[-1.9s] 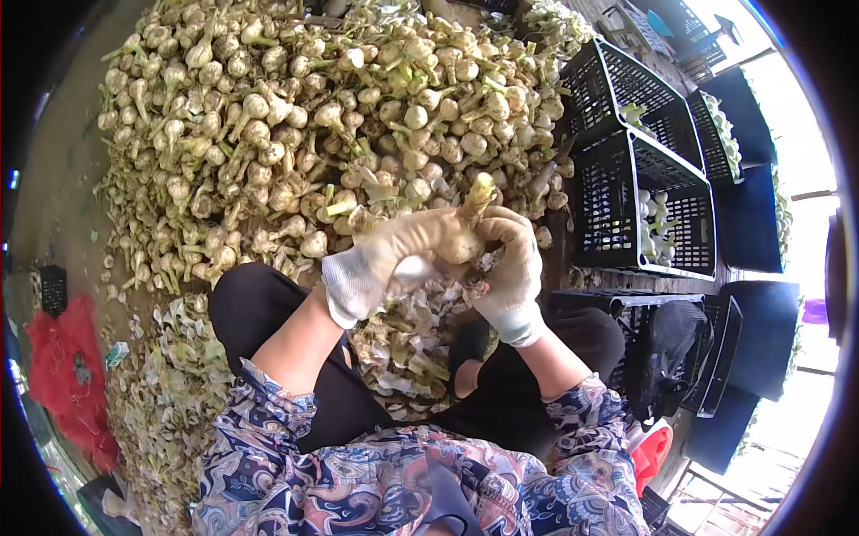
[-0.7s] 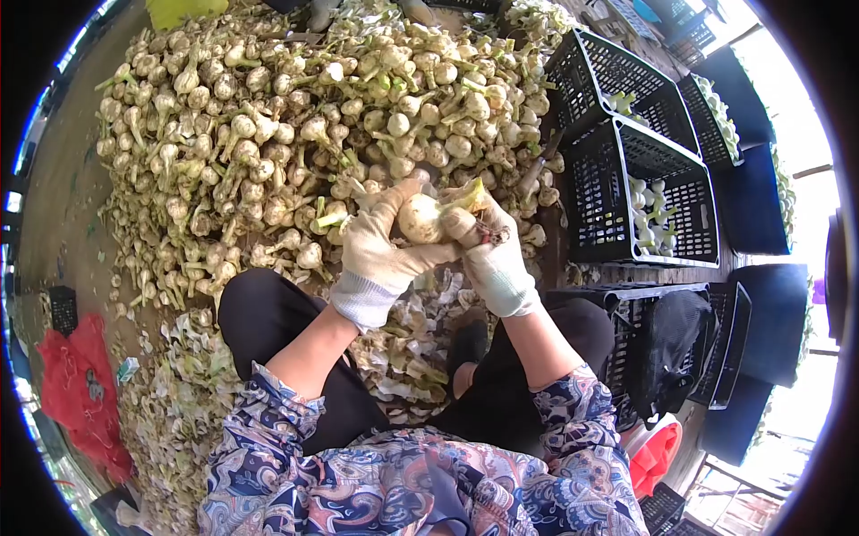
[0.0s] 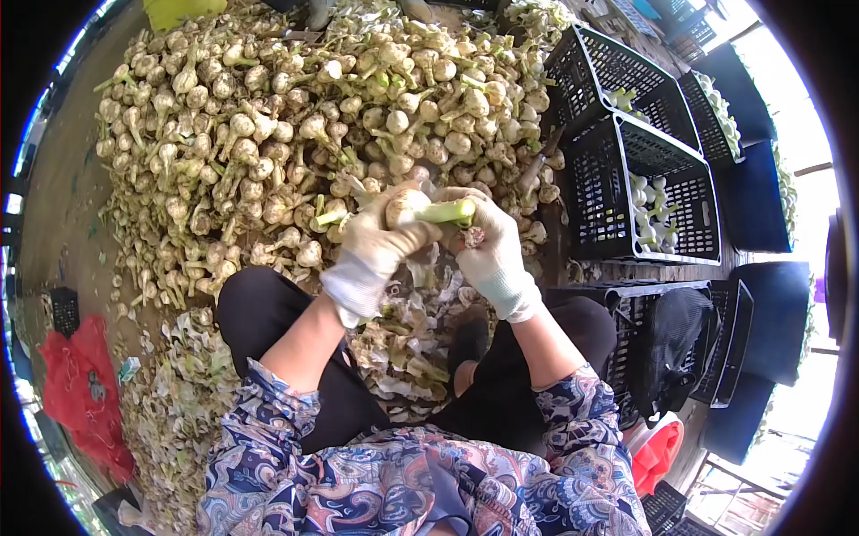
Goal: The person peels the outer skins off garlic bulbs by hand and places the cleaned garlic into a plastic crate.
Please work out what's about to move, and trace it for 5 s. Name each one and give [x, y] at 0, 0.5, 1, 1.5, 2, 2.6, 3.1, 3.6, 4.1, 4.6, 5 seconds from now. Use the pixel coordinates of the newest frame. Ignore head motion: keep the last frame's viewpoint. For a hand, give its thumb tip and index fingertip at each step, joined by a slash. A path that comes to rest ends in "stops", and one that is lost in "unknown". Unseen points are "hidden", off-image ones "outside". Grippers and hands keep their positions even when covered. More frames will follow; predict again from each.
garlic bulb with green stem: [412, 210] [410, 215] [403, 224] [392, 226] [406, 233] [409, 229] [384, 230] [389, 237] [394, 233] [368, 216] [399, 232]
small red-handled knife: [471, 236] [513, 220] [478, 257] [484, 243] [490, 228] [493, 216] [461, 235] [470, 238] [454, 245] [445, 260] [437, 274]
left hand: [424, 218]/[422, 189] [428, 245]/[420, 188] [402, 251]/[411, 183] [388, 255]/[404, 190] [408, 258]/[413, 194] [391, 193]/[415, 182] [369, 184]/[396, 191] [368, 188]/[406, 204] [389, 196]/[397, 174] [340, 177]/[362, 171] [393, 194]/[418, 187]
right hand: [444, 230]/[441, 211] [470, 219]/[463, 208] [434, 272]/[434, 207] [455, 294]/[425, 259] [439, 222]/[432, 221] [461, 201]/[454, 200] [423, 227]/[414, 225] [434, 220]/[416, 226] [413, 240]/[417, 236] [428, 299]/[415, 285] [407, 268]/[426, 194]

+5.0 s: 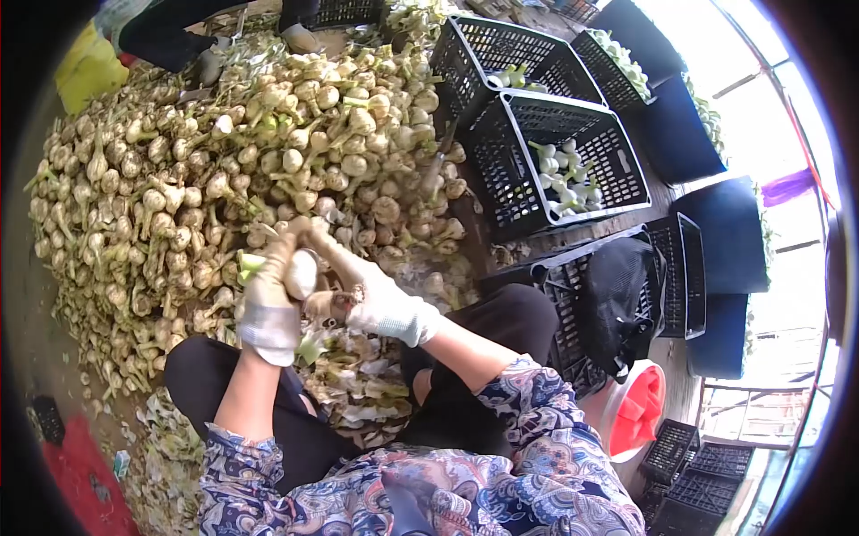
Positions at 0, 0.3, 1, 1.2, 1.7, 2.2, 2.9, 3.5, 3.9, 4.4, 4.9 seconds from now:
garlic bulb with green stem: [298, 272] [453, 111] hidden hidden hidden hidden hidden hidden hidden hidden hidden
garlic bulb with green stem: hidden hidden hidden [365, 214] [298, 250] [308, 243] [301, 243] [310, 250] [311, 241] [312, 263] [290, 247]
small red-handled knife: [344, 301] [512, 144] [461, 185] [444, 199] [398, 240] [372, 243] [363, 230] [370, 253] [365, 243] hidden hidden
left hand: [282, 239]/[305, 224] [268, 238]/[286, 222] [282, 251]/[285, 242] [282, 248]/[287, 238] [311, 265]/[292, 223] [337, 264]/[304, 216] [324, 273]/[293, 211] [332, 263]/[315, 220] [310, 247]/[290, 210] [335, 286]/[331, 245] [307, 273]/[292, 213]
right hand: [314, 303]/[314, 229] [464, 125]/[438, 121] [403, 236]/[410, 236] [391, 216]/[395, 220] [344, 236]/[341, 218] [326, 228]/[324, 219] [332, 245]/[322, 225] [331, 266]/[329, 236] [345, 246]/[329, 227] [365, 235]/[345, 222] [344, 246]/[342, 236]

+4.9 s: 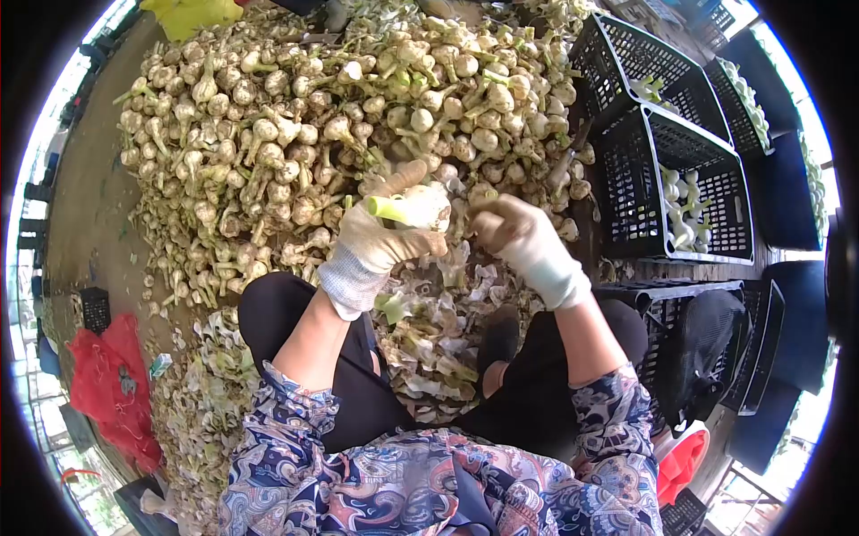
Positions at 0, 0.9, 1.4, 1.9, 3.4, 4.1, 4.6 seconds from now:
garlic bulb with green stem: [420, 208] [455, 230] [434, 231] [427, 244] [434, 216] [409, 237] [410, 249]
small red-handled knife: hidden [565, 185] [508, 220] [500, 223] [472, 258] [486, 237] [472, 232]
left hand: [435, 240]/[426, 173] [460, 264]/[475, 186] [437, 262]/[444, 192] [436, 280]/[444, 190] [455, 231]/[447, 178] [395, 210]/[415, 175] [400, 206]/[416, 190]
right hand: [474, 221]/[471, 210] [536, 170]/[522, 164] [458, 222]/[460, 209] [456, 225]/[444, 224] [470, 230]/[472, 216] [440, 239]/[436, 232] [426, 227]/[417, 240]

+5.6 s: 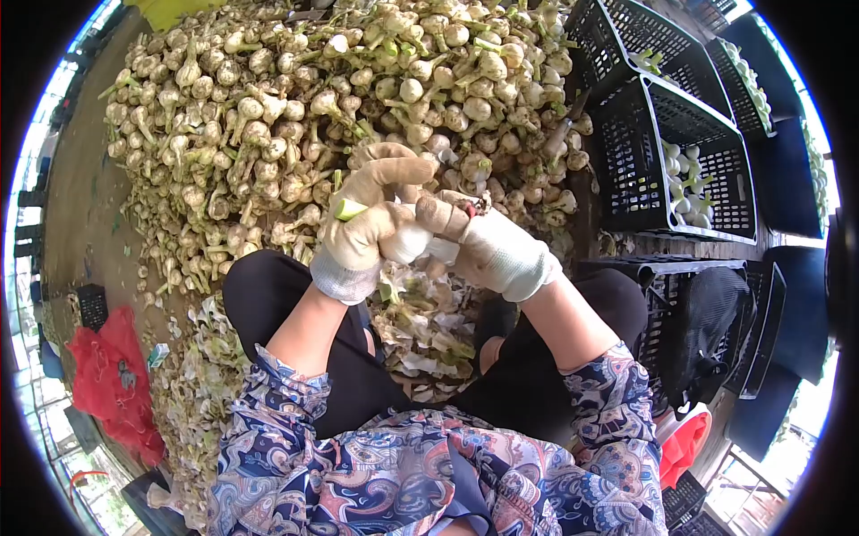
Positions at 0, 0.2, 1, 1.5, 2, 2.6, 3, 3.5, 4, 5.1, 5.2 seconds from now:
garlic bulb with green stem: [403, 234] [394, 227] [382, 210] [393, 206] [397, 197] [393, 199] [386, 187] [382, 182] [555, 141] hidden hidden
garlic bulb with short stem: hidden hidden hidden hidden hidden hidden hidden hidden hidden [489, 199] [471, 212]
small red-handled knife: [472, 206] [485, 205] hidden hidden [448, 209] [438, 227] [450, 245] hidden hidden [532, 215] [528, 209]
left hand: [402, 217]/[423, 178] [391, 210]/[411, 165] [371, 170]/[398, 150] [379, 179]/[394, 153] [357, 154]/[388, 146] [356, 156]/[384, 151] [358, 153]/[381, 143] [351, 148]/[377, 132] [357, 141]/[407, 135] [455, 185]/[462, 175] [464, 191]/[482, 180]
right hand: [422, 209]/[402, 206] [439, 201]/[408, 202] [418, 320]/[406, 309] [407, 277]/[392, 257] [404, 198]/[415, 182] [418, 215]/[406, 197] [421, 219]/[417, 180] [460, 293]/[446, 279] [565, 150]/[556, 133] [523, 212]/[506, 189] [515, 211]/[485, 185]

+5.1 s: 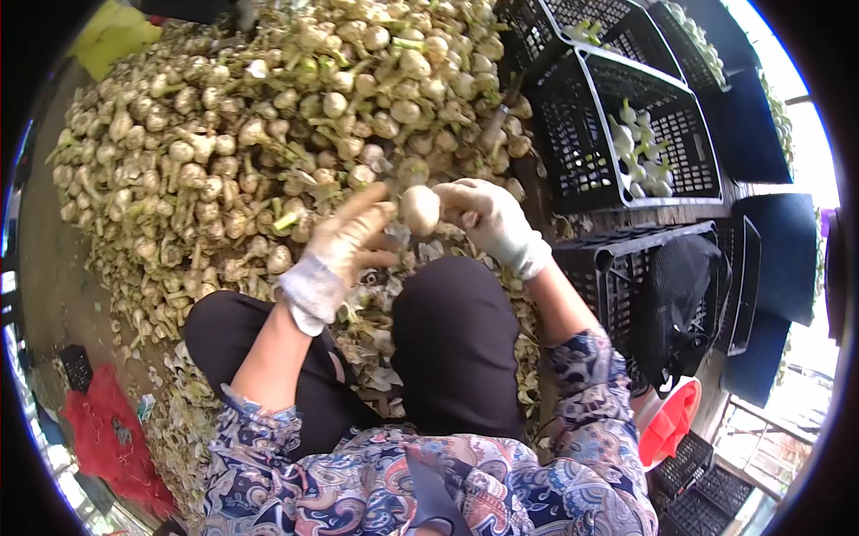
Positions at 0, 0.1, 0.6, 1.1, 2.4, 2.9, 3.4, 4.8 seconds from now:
garlic bulb with short stem: [420, 209] [397, 231] [338, 199] [317, 214] [293, 217] [306, 225] [343, 241] [326, 220]
small red-handled knife: [468, 218] [461, 214] [405, 178] [390, 198] [408, 193] [408, 196] [408, 199] [402, 210]
left hand: [374, 207]/[385, 191] [382, 213]/[404, 194] [370, 226]/[329, 167] [348, 230]/[303, 169] [315, 226]/[285, 164] [285, 253]/[323, 178] [363, 269]/[349, 196] [344, 243]/[324, 168]
right hand: [458, 216]/[436, 195] [444, 221]/[407, 199] [351, 182]/[350, 178] [337, 198]/[333, 189] [363, 200]/[349, 188] [412, 192]/[393, 179] [351, 215]/[361, 210] [351, 207]/[348, 191]

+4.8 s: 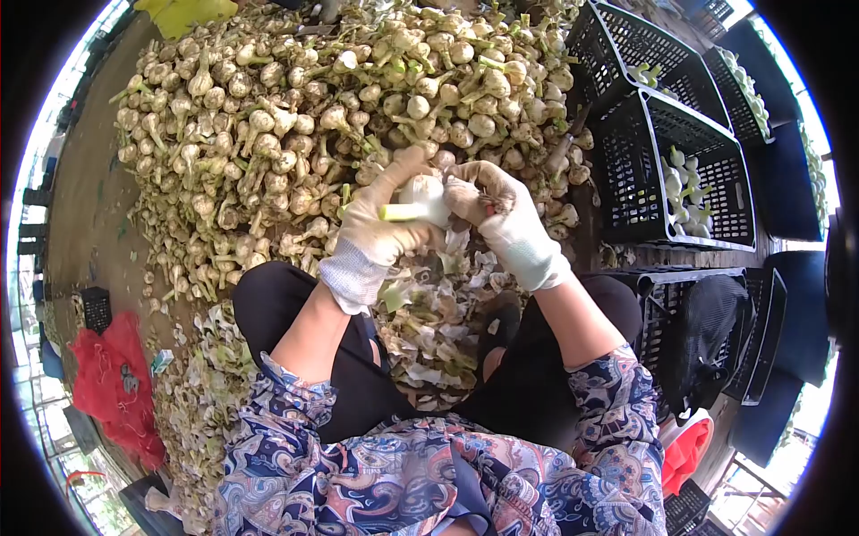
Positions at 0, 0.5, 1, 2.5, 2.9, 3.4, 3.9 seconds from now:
garlic bulb with short stem: [421, 201] [406, 208] [425, 208] [400, 222] [436, 212] [670, 150] hidden
small red-handled knife: [491, 205] [483, 215] [474, 224] hidden [451, 249] hidden hidden
left hand: [434, 225]/[426, 156] [422, 235]/[420, 163] [441, 239]/[432, 154] [380, 194]/[398, 191] [408, 173]/[420, 146] [394, 176]/[428, 167] [432, 201]/[449, 195]
right hand: [450, 193]/[444, 181] [472, 259]/[448, 236] [454, 209]/[452, 196] [428, 242]/[412, 211] [428, 247]/[447, 169] [574, 232]/[576, 229] [539, 196]/[524, 195]

